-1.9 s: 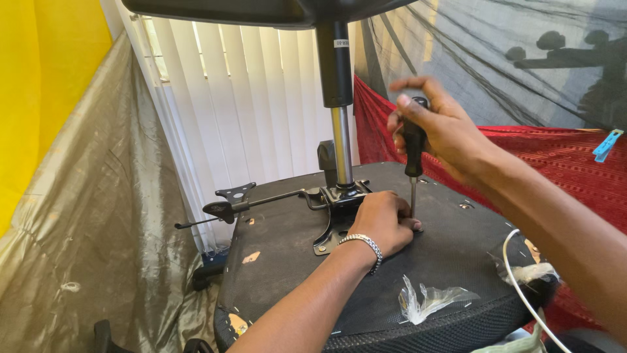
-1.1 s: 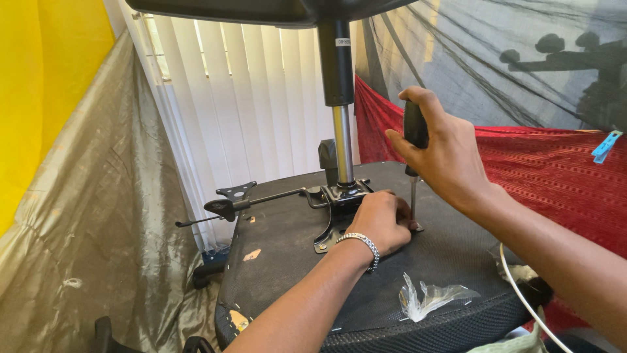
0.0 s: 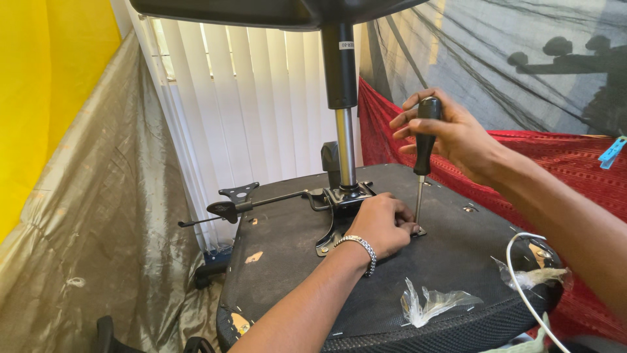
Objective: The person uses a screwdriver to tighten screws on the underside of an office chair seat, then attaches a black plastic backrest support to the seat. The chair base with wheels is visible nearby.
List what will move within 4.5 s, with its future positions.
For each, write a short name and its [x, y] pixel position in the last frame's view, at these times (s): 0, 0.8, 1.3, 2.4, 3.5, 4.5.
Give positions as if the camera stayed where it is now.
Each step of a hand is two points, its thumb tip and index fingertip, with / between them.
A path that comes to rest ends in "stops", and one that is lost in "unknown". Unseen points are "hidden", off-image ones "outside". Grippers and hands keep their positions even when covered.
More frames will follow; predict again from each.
black-handled screwdriver: [422, 165] [450, 188] [409, 202] [388, 218] [403, 179] [401, 207]
small metal screws: hidden [377, 238] [377, 238] [340, 207] [346, 178] hidden
left hand: [413, 228]/[407, 222] [375, 189]/[390, 183] [349, 210]/[365, 213] [338, 195]/[336, 189] [353, 177]/[357, 182] [341, 225]/[331, 220]
right hand: [407, 121]/[404, 102] [404, 152]/[407, 161] [393, 218]/[408, 223] [383, 233]/[374, 219] [376, 183]/[374, 161] [388, 221]/[392, 214]

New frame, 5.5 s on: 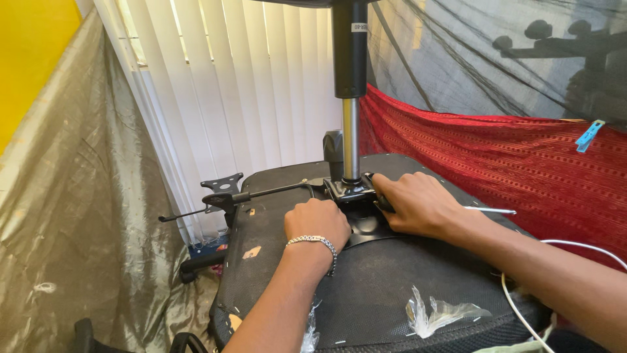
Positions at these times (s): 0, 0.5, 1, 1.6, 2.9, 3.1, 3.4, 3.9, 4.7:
black-handled screwdriver: [386, 201] [394, 206] [415, 187] [421, 197] [433, 164] [431, 162] [424, 160] [412, 163] [421, 161]
left hand: [339, 216]/[329, 223] [340, 220]/[331, 221] [411, 223]/[397, 212] [405, 226]/[405, 223] [411, 227]/[402, 223] [414, 233]/[401, 226] [412, 228]/[402, 224] [414, 232]/[403, 225] [419, 232]/[407, 226]
right hand: [385, 208]/[388, 192] [391, 212]/[393, 195] [410, 197]/[403, 181] [412, 204]/[401, 187] [429, 74]/[423, 106] [435, 71]/[430, 106] [423, 73]/[412, 92] [395, 124]/[394, 98] [425, 100]/[405, 113]

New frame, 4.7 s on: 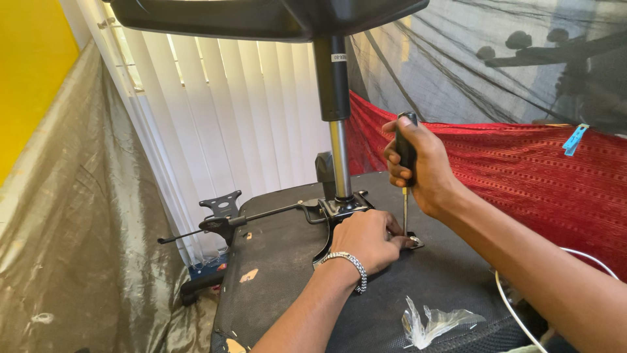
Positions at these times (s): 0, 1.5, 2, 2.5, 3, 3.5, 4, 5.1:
black-handled screwdriver: [407, 176] [426, 170] [405, 171] [423, 170] [408, 175] [415, 175] [425, 177] [411, 179]
right hand: [405, 120]/[389, 132] [407, 143]/[434, 128] [406, 120]/[386, 104] [405, 129]/[423, 115] [400, 154]/[392, 114] [390, 156]/[396, 142] [404, 136]/[436, 133] [400, 132]/[392, 104]

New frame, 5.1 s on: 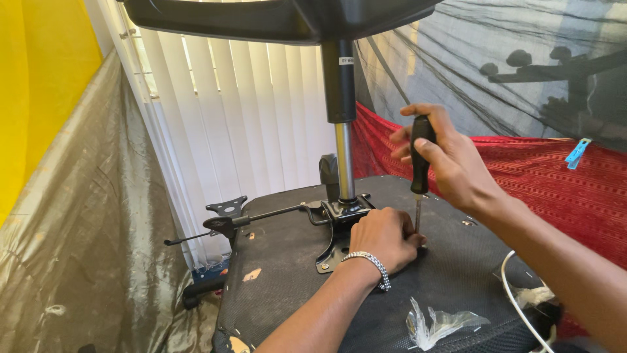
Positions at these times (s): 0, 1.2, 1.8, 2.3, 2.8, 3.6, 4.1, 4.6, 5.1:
right hand: [410, 135]/[403, 109] [402, 146]/[424, 115] [414, 140]/[432, 112] [409, 160]/[416, 111] [419, 145]/[397, 120] [419, 145]/[408, 114] [411, 149]/[424, 112] [398, 145]/[419, 117] [405, 151]/[419, 120]

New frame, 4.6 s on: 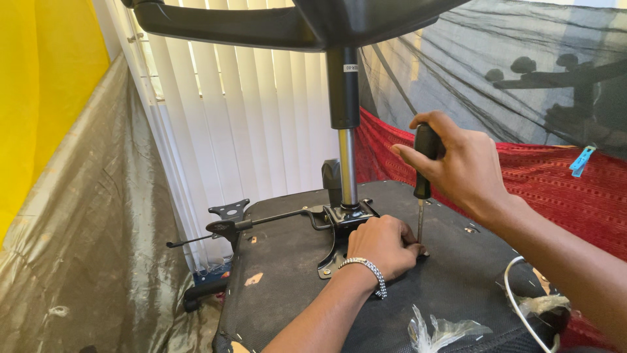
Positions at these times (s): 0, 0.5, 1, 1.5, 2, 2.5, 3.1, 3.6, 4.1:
black-handled screwdriver: [422, 187] [419, 188] [416, 191] [425, 183] [420, 189] [418, 188] [421, 187] [420, 188] [451, 203]
left hand: [420, 252]/[409, 247] [422, 254]/[411, 247] [421, 252]/[408, 249] [419, 252]/[409, 248] [423, 251]/[407, 247] [421, 252]/[409, 246] [421, 252]/[409, 247] [413, 254]/[412, 247] [407, 254]/[416, 245]
right hand: [400, 151]/[422, 123] [406, 157]/[421, 126] [416, 171]/[379, 138] [413, 160]/[439, 137] [404, 166]/[415, 132] [419, 151]/[389, 128] [410, 144]/[414, 119] [414, 155]/[428, 126] [453, 147]/[471, 153]

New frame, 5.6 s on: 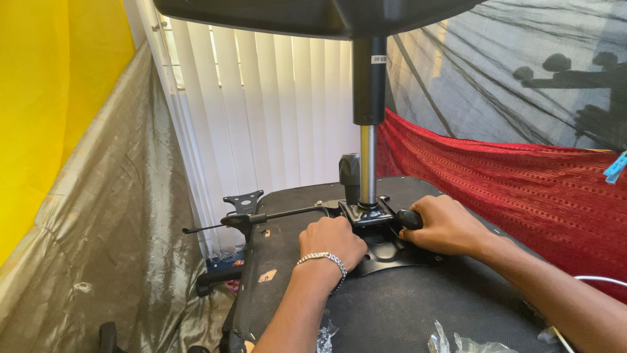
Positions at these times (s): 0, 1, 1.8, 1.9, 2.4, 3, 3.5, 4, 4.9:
black-handled screwdriver: [411, 220] [402, 169] [349, 194] [344, 180] [346, 182] [347, 185] [370, 143] [397, 154] [390, 182]
left hand: [351, 239]/[343, 238] [311, 202]/[310, 202] [318, 198]/[316, 196] [318, 197]/[315, 195] [315, 194]/[310, 190] [318, 198]/[314, 194] [319, 200]/[318, 200] [328, 198]/[314, 188] [326, 194]/[315, 193]
right hand: [405, 236]/[413, 233] [402, 183]/[387, 162] [381, 183]/[381, 180] [371, 175]/[362, 165] [380, 182]/[380, 179] [369, 186]/[371, 187] [363, 162]/[361, 170] [382, 160]/[381, 168] [385, 189]/[397, 202]

